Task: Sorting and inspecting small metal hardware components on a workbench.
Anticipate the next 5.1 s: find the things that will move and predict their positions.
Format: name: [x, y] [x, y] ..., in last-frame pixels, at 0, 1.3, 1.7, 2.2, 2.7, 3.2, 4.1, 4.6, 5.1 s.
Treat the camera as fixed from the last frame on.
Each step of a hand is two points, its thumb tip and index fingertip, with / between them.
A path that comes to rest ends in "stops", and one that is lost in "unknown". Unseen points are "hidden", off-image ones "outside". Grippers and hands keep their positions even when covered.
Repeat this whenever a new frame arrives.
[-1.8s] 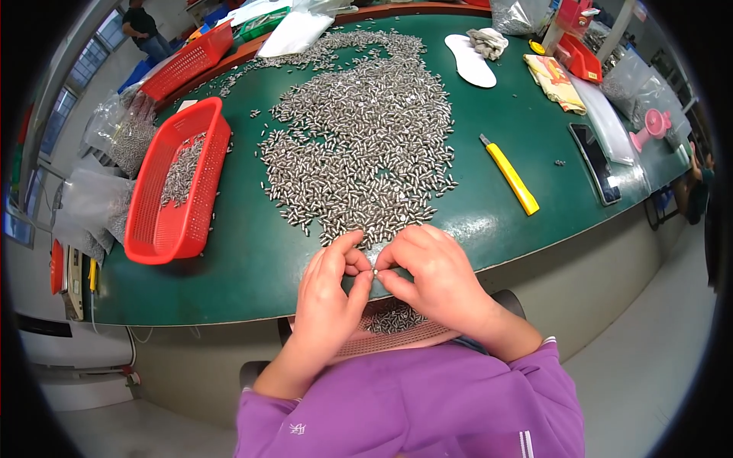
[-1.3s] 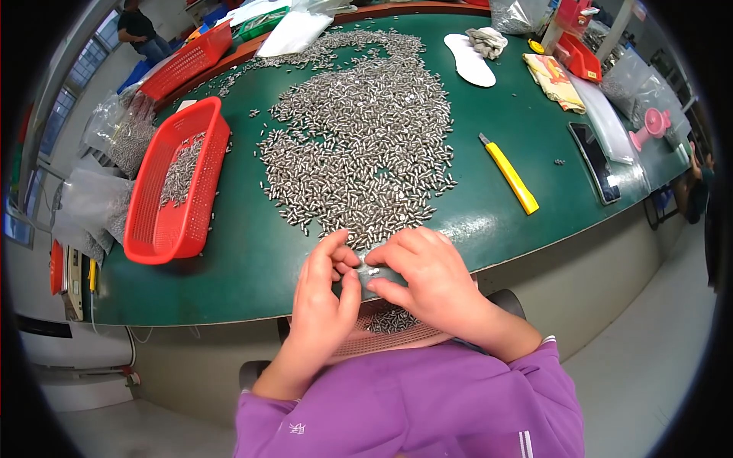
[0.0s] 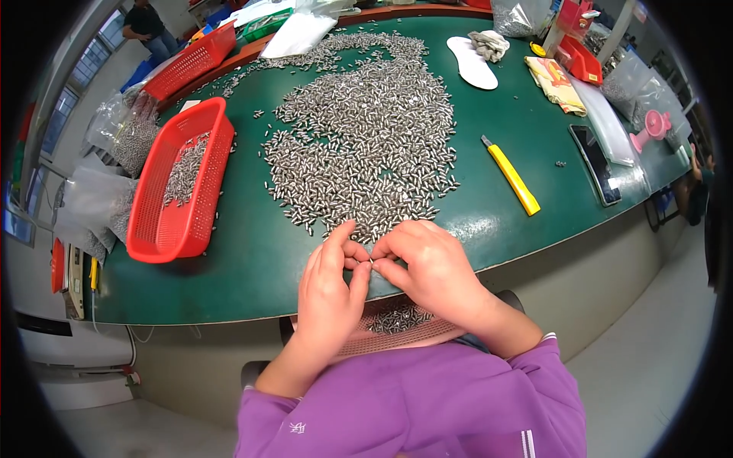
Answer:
left hand: [363, 264]/[351, 221] [363, 270]/[358, 231] [342, 265]/[323, 223] [358, 255]/[355, 217] [364, 261]/[363, 221] [364, 265]/[354, 224] [348, 268]/[335, 223] [358, 258]/[355, 215] [362, 262]/[355, 219]
right hand: [381, 262]/[384, 254] [379, 275]/[383, 260] [378, 287]/[378, 274] [387, 251]/[387, 241] [389, 259]/[391, 252] [385, 264]/[390, 255] [377, 279]/[377, 267] [389, 251]/[389, 241] [382, 265]/[393, 256]

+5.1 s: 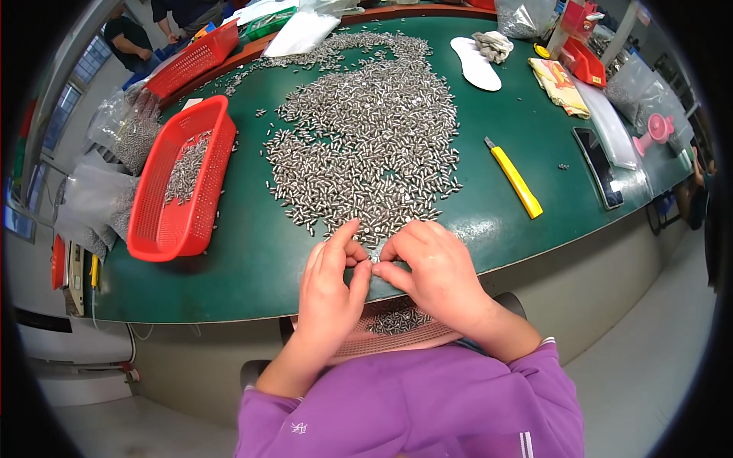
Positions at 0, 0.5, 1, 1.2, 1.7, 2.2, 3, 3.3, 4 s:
left hand: [363, 264]/[356, 220] [363, 259]/[351, 215] [364, 257]/[351, 216] [361, 262]/[351, 221] [362, 273]/[358, 233] [356, 273]/[357, 235] [361, 267]/[354, 224] stops

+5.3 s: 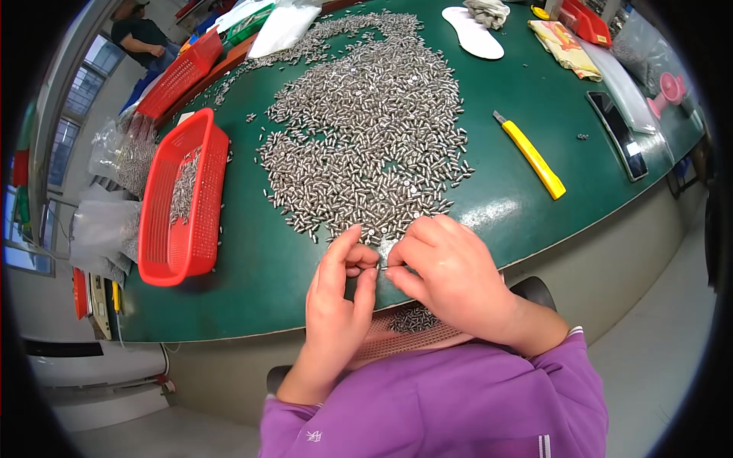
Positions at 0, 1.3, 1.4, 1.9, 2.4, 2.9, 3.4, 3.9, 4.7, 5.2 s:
small bunch of metal pins: hidden hidden hidden hidden [384, 241] [382, 257] [384, 265] [390, 274] hidden hidden
left hand: [371, 269]/[355, 224] [369, 279]/[354, 234] [367, 280]/[355, 236] [354, 278]/[333, 236] [372, 260]/[364, 214] [372, 265]/[355, 220] [374, 269]/[358, 227] [377, 277]/[362, 234] [382, 304]/[368, 244] [375, 267]/[361, 218]
right hand: [397, 273]/[405, 264] [391, 279]/[395, 272] [390, 280]/[395, 273] [383, 300]/[385, 283] [402, 253]/[400, 240] [395, 260]/[397, 252] [396, 266]/[404, 261] [400, 277]/[407, 272] [416, 287]/[412, 279] [402, 265]/[400, 256]

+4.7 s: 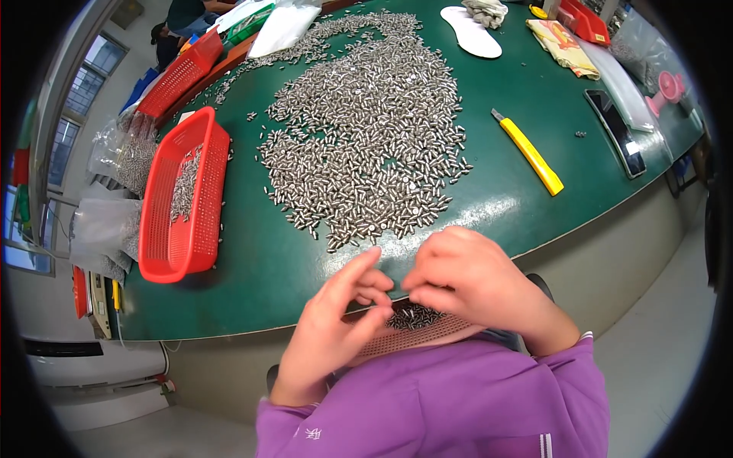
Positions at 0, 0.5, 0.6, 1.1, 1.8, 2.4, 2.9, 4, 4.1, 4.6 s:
small bunch of metal pins: hidden [384, 259] [381, 262] [384, 260] [385, 261] [386, 271] [385, 275] hidden hidden hidden
small bunch of metal pins: hidden hidden hidden hidden hidden hidden hidden [387, 243] [388, 250] [389, 262]
left hand: [381, 301]/[367, 241] [373, 264]/[359, 215] [373, 267]/[357, 218] [374, 267]/[358, 220] [372, 266]/[356, 220] [377, 276]/[364, 231] [377, 277]/[365, 229] [370, 254]/[360, 209] [372, 259]/[361, 213] [375, 266]/[364, 220]
right hand: [415, 284]/[411, 275] [401, 262]/[398, 253] [402, 266]/[398, 256] [399, 264]/[397, 256] [399, 262]/[402, 253] [397, 272]/[402, 266] [396, 275]/[398, 268] [408, 252]/[409, 244] [407, 256]/[407, 247] [403, 262]/[400, 255]

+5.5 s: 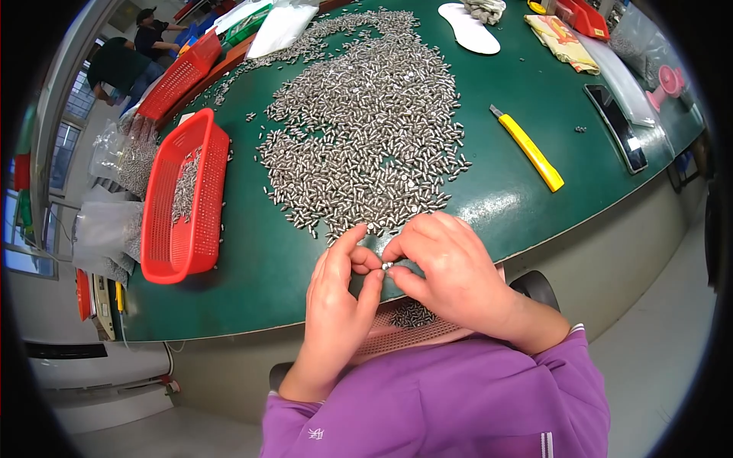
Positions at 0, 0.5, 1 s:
left hand: [375, 272]/[361, 228] [366, 254]/[353, 206] [377, 258]/[364, 211]
right hand: [397, 269]/[399, 260] [403, 278]/[403, 264] [405, 253]/[398, 245]

